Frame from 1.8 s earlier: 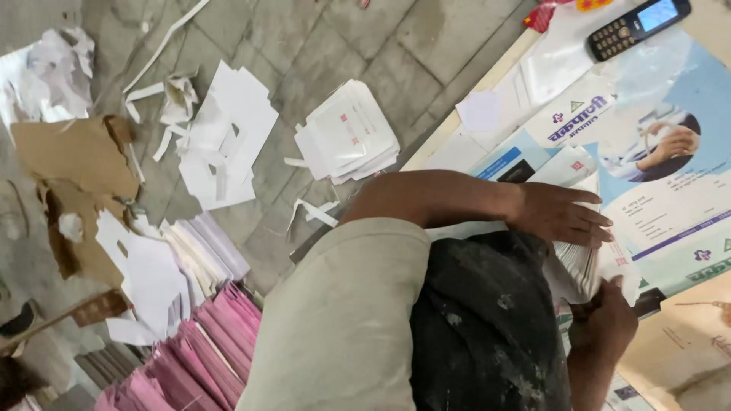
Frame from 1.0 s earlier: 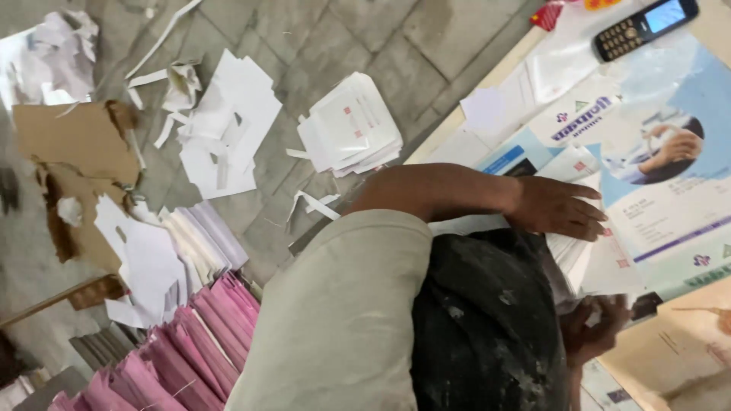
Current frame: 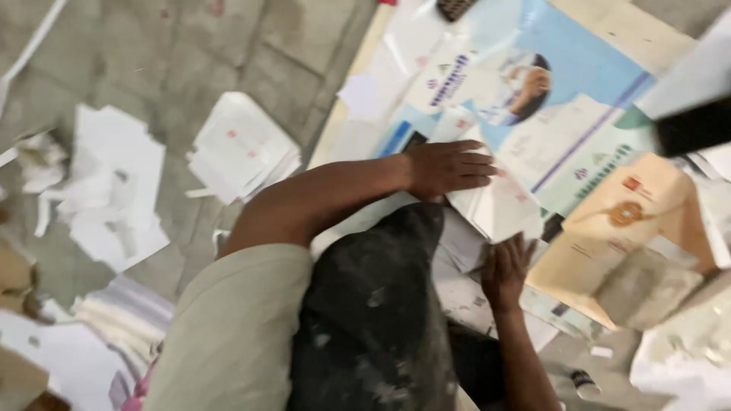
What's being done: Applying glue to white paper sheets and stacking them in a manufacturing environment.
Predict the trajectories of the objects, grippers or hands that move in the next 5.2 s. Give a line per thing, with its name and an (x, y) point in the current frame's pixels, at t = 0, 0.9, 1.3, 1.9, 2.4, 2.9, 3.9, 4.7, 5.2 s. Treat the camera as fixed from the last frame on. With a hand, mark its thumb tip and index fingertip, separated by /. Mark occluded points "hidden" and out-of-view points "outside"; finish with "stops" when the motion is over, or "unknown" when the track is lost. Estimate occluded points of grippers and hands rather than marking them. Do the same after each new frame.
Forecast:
stack of white envelope sheets: (485, 192) (489, 184) (499, 187) (496, 189) (492, 187) (495, 185) (490, 187) (490, 190) (476, 180)
left hand: (441, 197)/(490, 182) (444, 200)/(491, 180) (462, 198)/(507, 179) (463, 202)/(489, 192) (455, 208)/(496, 176) (455, 202)/(495, 180) (446, 200)/(487, 182) (446, 194)/(489, 172) (435, 196)/(475, 172)
right hand: (494, 241)/(505, 230) (505, 233)/(508, 221) (529, 213)/(519, 209) (516, 216)/(524, 218) (497, 232)/(507, 217) (503, 228)/(507, 218) (498, 222)/(523, 208) (494, 230)/(510, 219) (487, 221)/(511, 206)

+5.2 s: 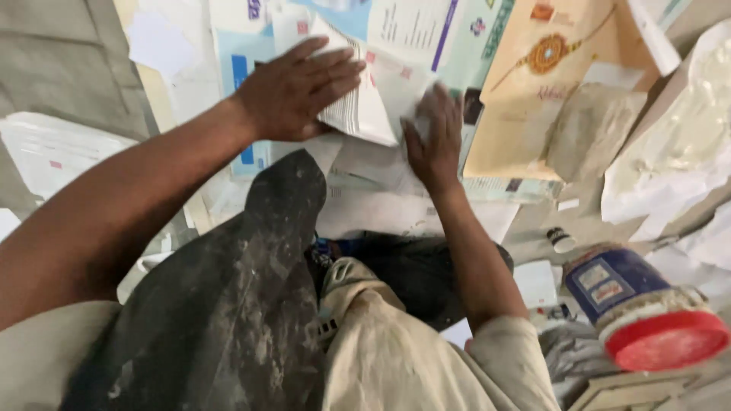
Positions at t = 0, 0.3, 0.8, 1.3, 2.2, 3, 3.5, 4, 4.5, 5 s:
left hand: (328, 130)/(355, 83) (332, 129)/(357, 79) (337, 131)/(365, 77) (333, 119)/(357, 69) (331, 122)/(359, 71) (328, 116)/(358, 61) (320, 112)/(348, 59) (317, 112)/(349, 63) (327, 112)/(359, 63) (331, 114)/(363, 59)
right hand: (405, 130)/(423, 103) (407, 138)/(412, 120) (412, 137)/(423, 117) (408, 128)/(411, 113) (406, 123)/(423, 99) (399, 113)/(420, 82) (400, 129)/(406, 106) (402, 129)/(408, 116) (410, 105)/(421, 82) (412, 114)/(424, 88)

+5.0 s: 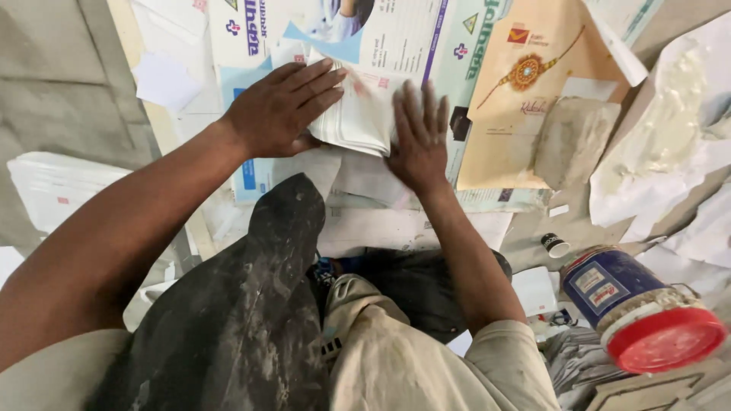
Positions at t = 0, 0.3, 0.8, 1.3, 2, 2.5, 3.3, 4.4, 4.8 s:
stack of white envelope sheets: (356, 105) (358, 103) (354, 100) (344, 106) (354, 100) (350, 102) (353, 97) (354, 98) (354, 87)
left hand: (317, 138)/(343, 88) (318, 134)/(343, 90) (318, 132)/(338, 83) (301, 132)/(319, 84) (319, 145)/(339, 88) (313, 129)/(335, 82) (318, 129)/(337, 79) (315, 125)/(335, 72) (324, 133)/(337, 70)
right hand: (392, 133)/(401, 109) (394, 128)/(404, 100) (390, 139)/(395, 111) (378, 145)/(377, 127) (391, 146)/(383, 130) (390, 145)/(391, 114) (382, 123)/(394, 96) (391, 136)/(391, 105) (386, 124)/(392, 91)

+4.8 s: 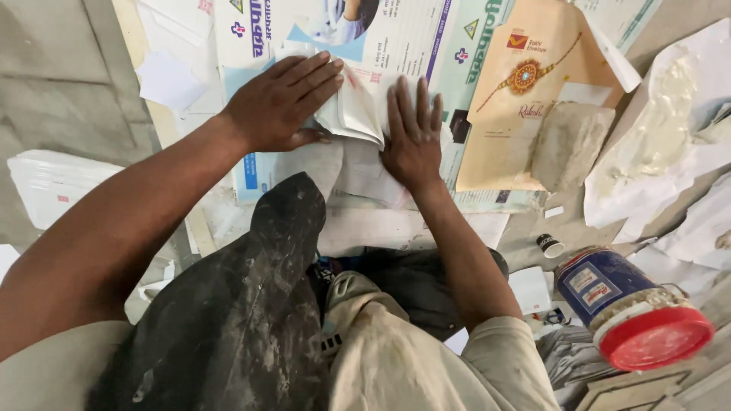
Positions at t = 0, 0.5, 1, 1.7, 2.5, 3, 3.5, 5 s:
left hand: (327, 142)/(341, 82) (330, 142)/(342, 82) (330, 140)/(342, 93) (326, 140)/(340, 86) (321, 138)/(336, 87) (320, 135)/(336, 88) (315, 130)/(334, 89) (332, 136)/(345, 78)
right hand: (387, 134)/(393, 102) (386, 142)/(391, 116) (392, 141)/(391, 131) (383, 123)/(393, 98) (384, 145)/(386, 130) (386, 153)/(386, 137) (384, 154)/(382, 134) (385, 140)/(390, 108)

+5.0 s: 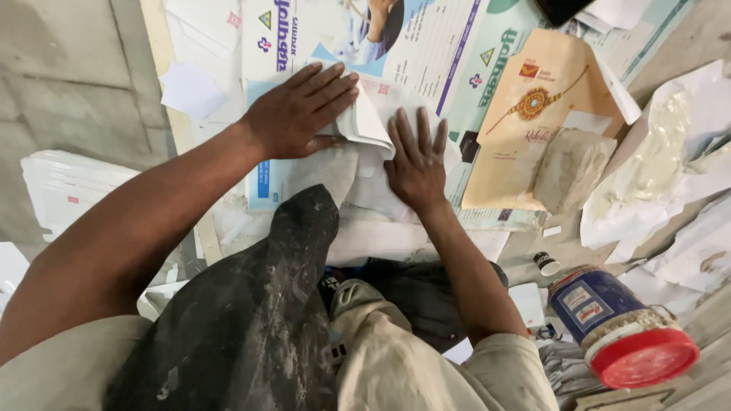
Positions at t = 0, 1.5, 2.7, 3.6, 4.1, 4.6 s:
left hand: (339, 143)/(355, 86) (358, 129)/(372, 96) (342, 119)/(362, 109) (338, 136)/(358, 93) (328, 127)/(348, 85) (325, 129)/(342, 92)
right hand: (390, 147)/(398, 116) (406, 130)/(405, 120) (395, 120)/(402, 103) (390, 145)/(395, 121) (390, 148)/(393, 126) (388, 150)/(391, 131)

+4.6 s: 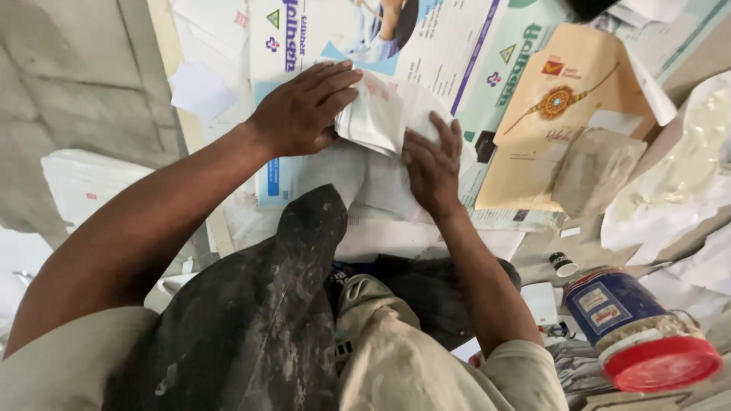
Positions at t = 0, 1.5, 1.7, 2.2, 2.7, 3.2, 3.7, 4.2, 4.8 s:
left hand: (332, 128)/(350, 90) (348, 136)/(359, 89) (337, 131)/(353, 89) (339, 134)/(360, 104) (347, 139)/(361, 87) (340, 125)/(361, 97) (342, 122)/(357, 91) (351, 118)/(371, 95) (358, 111)/(367, 111)
right hand: (398, 147)/(401, 129) (393, 129)/(405, 98) (394, 145)/(395, 127) (391, 123)/(403, 101) (404, 137)/(401, 126) (392, 125)/(402, 105) (395, 121)/(402, 101) (404, 135)/(403, 127) (406, 128)/(406, 118)

